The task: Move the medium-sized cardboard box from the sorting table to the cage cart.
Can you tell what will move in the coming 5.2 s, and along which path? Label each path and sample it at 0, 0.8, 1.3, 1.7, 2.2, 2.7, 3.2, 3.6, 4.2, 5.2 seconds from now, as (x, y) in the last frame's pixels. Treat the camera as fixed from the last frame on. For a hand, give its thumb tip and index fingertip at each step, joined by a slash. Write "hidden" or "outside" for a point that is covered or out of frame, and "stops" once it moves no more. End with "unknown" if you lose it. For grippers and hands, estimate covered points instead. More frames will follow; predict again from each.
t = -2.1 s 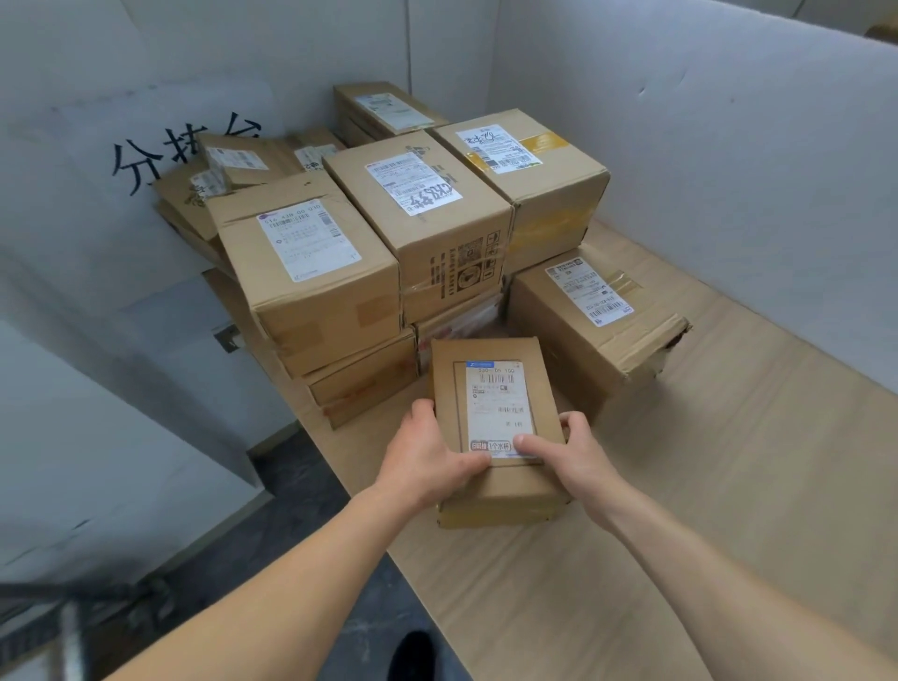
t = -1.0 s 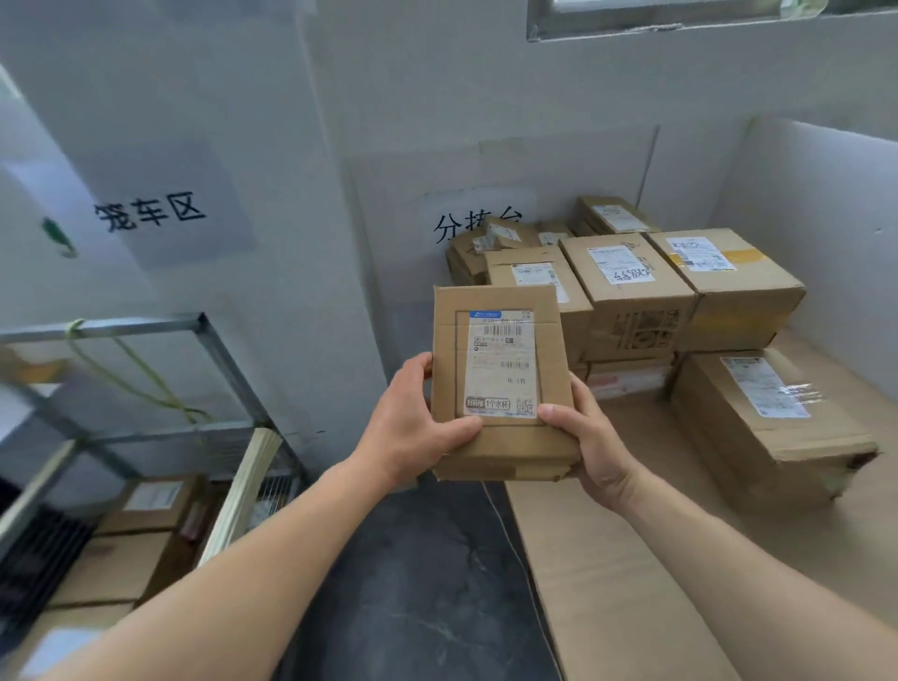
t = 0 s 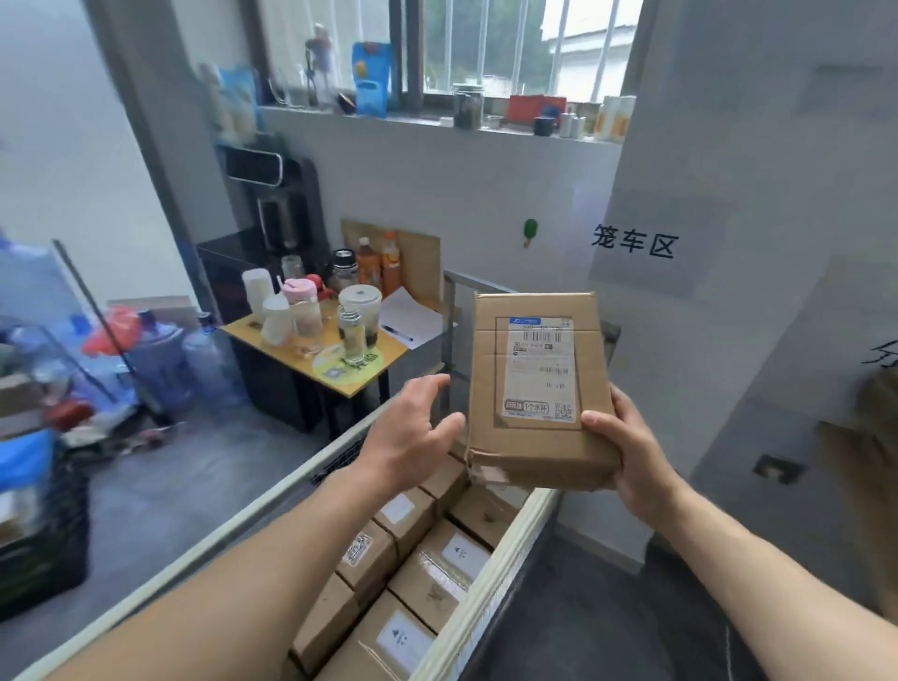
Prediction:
cardboard box with blue-marked label: (539, 386) (318, 393) (227, 529) (210, 627) (218, 664) (248, 643) (247, 632) (247, 632) hidden hidden
left hand: (463, 412)/(447, 374) (264, 447)/(235, 424) (175, 605)/(151, 579) outside/(147, 674) outside outside outside (244, 587)/(208, 558) (450, 429)/(426, 382) outside
right hand: (583, 414)/(586, 376) (352, 395)/(346, 378) (263, 521)/(257, 501) (241, 621)/(241, 601) (245, 660)/(239, 651) (274, 643)/(284, 628) (283, 613)/(291, 585) (287, 541)/(297, 507) (488, 422)/(514, 383) outside

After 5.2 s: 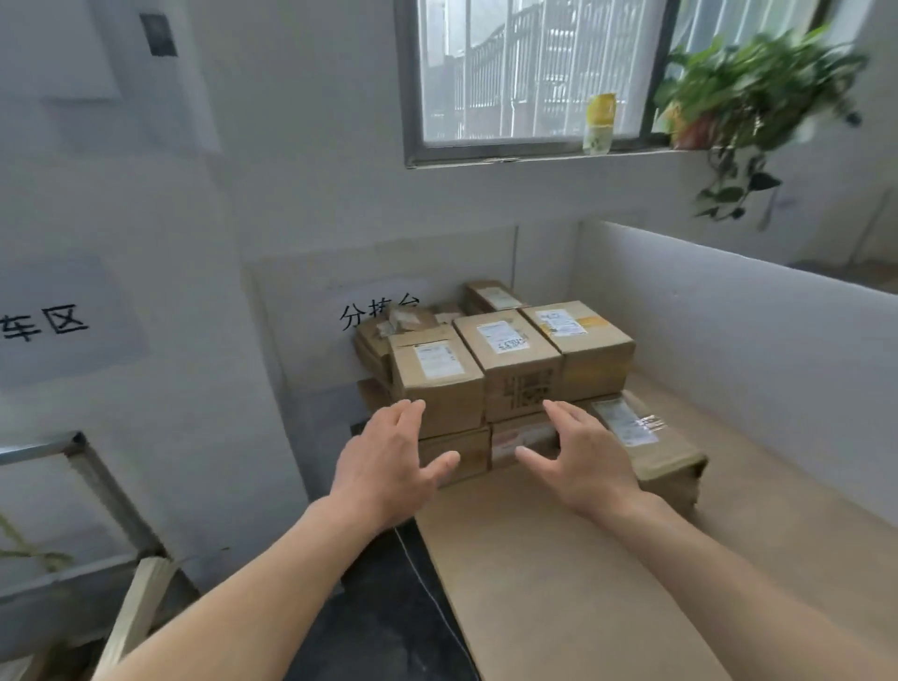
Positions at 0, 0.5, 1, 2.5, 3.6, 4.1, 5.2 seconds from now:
creased cardboard box with torn corner: (648, 447) (648, 447) (648, 447) (661, 486) (552, 437) (397, 422) outside
left hand: (456, 444)/(421, 387) (591, 437)/(563, 394) (609, 444)/(585, 419) (626, 513)/(606, 479) (487, 469)/(459, 415) (294, 460)/(289, 418) outside
right hand: (514, 442)/(544, 394) (642, 446)/(659, 428) (646, 435)/(679, 424) (705, 532)/(695, 529) (606, 493)/(597, 451) (454, 478)/(457, 425) outside

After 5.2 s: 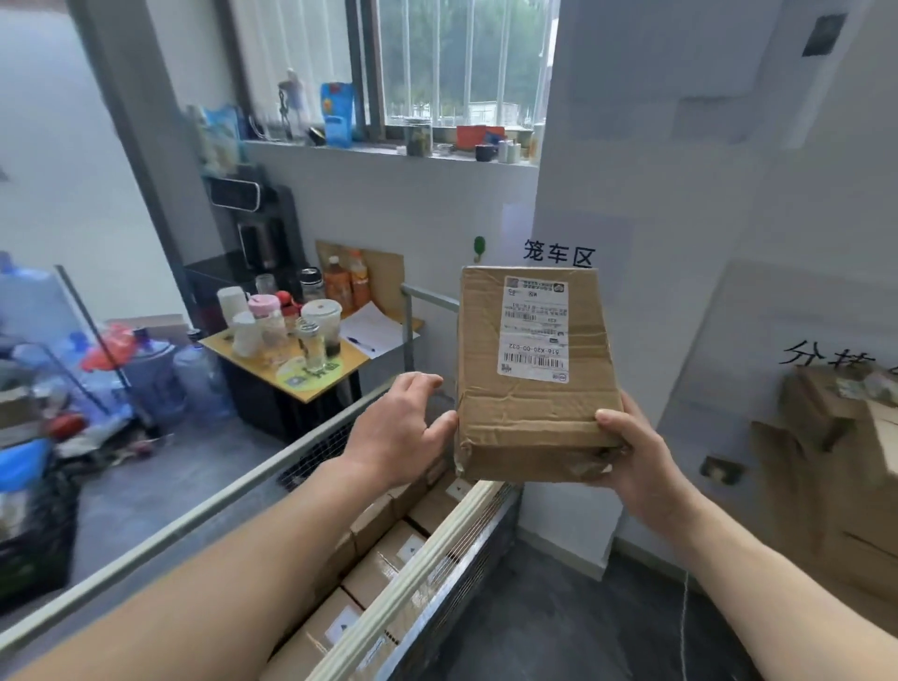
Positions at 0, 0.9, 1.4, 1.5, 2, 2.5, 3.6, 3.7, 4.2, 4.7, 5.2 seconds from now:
creased cardboard box with torn corner: (536, 368) (27, 384) outside (0, 515) (22, 629) (37, 668) (56, 674) (58, 674) (31, 649) (31, 649) hidden
left hand: (455, 405)/(440, 371) (30, 460)/outside (1, 588)/outside (14, 618)/outside outside outside outside outside outside (150, 531)/(128, 495) (327, 417)/(314, 366)
right hand: (595, 414)/(581, 376) (160, 417)/(186, 394) (128, 511)/(130, 502) (136, 537)/(142, 527) (145, 653)/(157, 639) outside outside/(139, 680) outside (153, 673)/(155, 641) (186, 527)/(208, 480) (356, 420)/(404, 375)

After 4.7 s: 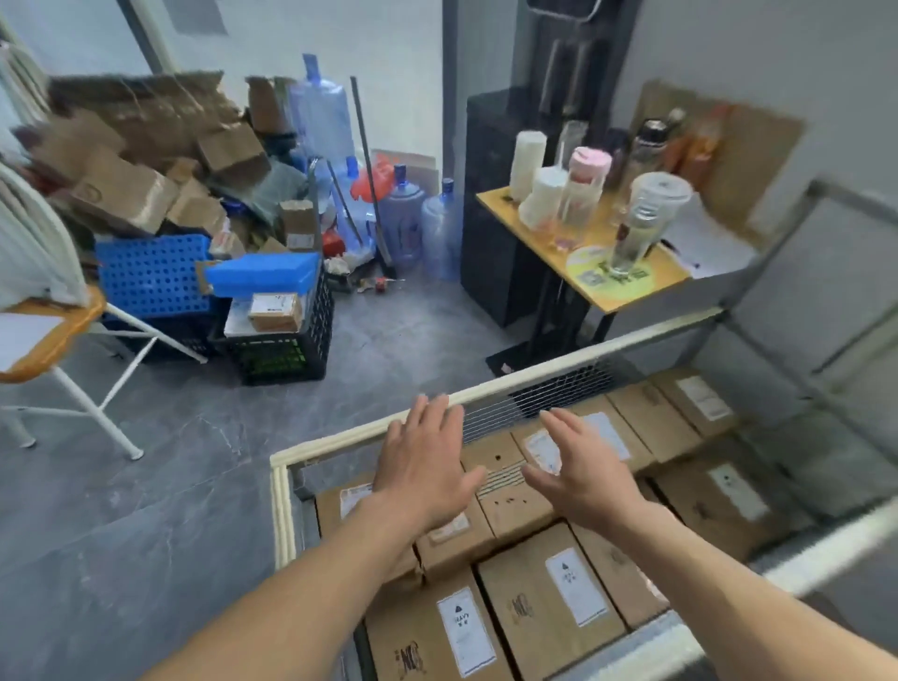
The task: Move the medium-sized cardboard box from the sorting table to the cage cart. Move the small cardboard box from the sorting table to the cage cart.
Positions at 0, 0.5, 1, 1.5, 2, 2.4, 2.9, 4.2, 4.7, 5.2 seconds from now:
left hand: (487, 456)/(460, 394) outside unknown
right hand: (520, 463)/(539, 405) outside unknown

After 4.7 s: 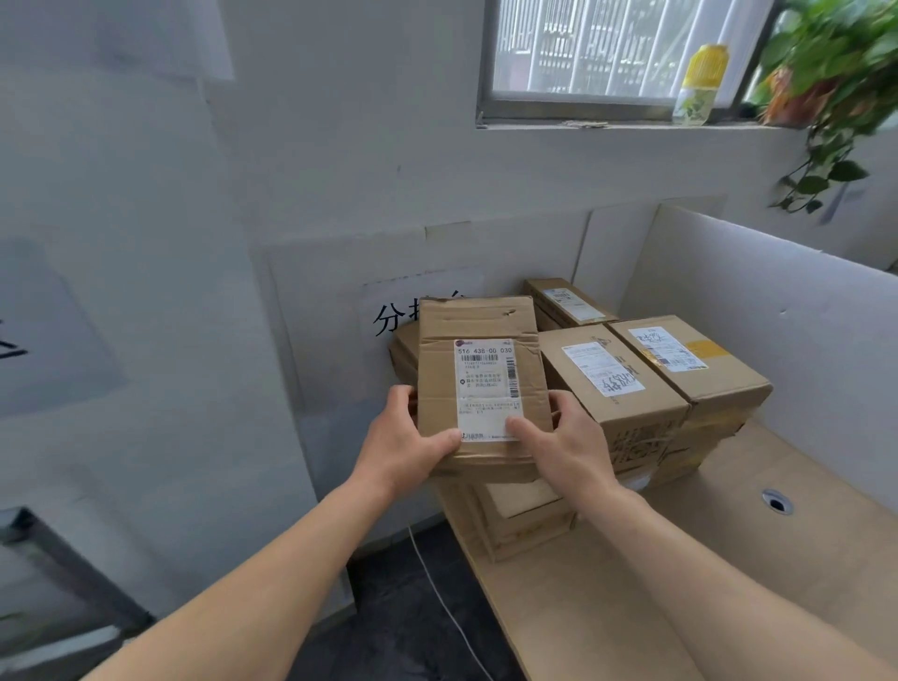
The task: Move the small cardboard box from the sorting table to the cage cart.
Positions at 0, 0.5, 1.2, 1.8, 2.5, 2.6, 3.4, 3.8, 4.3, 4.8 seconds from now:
cardboard box with purple-logo label: (483, 386) (426, 322) (184, 418) hidden hidden hidden hidden hidden hidden hidden
left hand: (461, 430)/(426, 392) (395, 391)/(349, 326) (65, 680)/(10, 488) unknown
right hand: (507, 413)/(530, 394) (460, 362)/(482, 334) (290, 457)/(303, 417) unknown

